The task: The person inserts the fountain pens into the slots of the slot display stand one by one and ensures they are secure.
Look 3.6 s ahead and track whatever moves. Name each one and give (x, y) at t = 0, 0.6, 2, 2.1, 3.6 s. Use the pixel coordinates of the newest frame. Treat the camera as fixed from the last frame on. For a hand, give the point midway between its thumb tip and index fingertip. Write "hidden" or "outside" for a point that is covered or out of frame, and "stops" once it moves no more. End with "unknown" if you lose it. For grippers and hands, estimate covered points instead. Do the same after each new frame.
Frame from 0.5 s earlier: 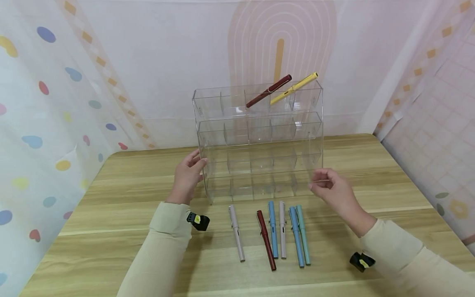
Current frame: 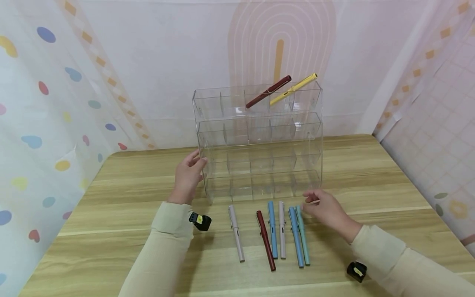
mint green fountain pen: (304, 235) (304, 235) (309, 233) (310, 232) (300, 145)
right hand: (290, 200) (286, 209) (289, 207) (291, 205) (311, 130)

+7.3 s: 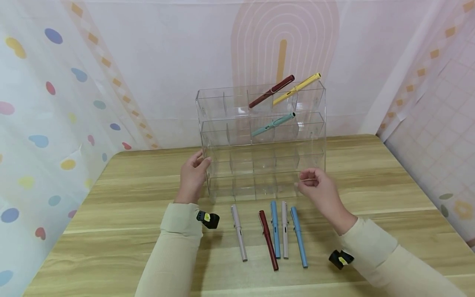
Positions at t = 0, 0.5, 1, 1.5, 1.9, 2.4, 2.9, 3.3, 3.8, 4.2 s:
light blue fountain pen: (299, 237) (299, 237) (299, 237) (299, 236) (301, 237) (302, 233) (305, 216) (315, 185) (323, 138) (330, 114)
right hand: (287, 178) (282, 200) (279, 210) (279, 213) (280, 215) (282, 207) (293, 187) (310, 161) (332, 122) (340, 102)

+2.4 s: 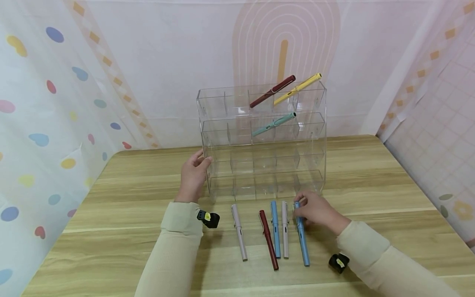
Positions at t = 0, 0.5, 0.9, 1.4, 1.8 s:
light blue fountain pen: (302, 233) (305, 216) (315, 185) (324, 138) (331, 114)
right hand: (282, 207) (293, 187) (310, 161) (332, 122) (341, 102)

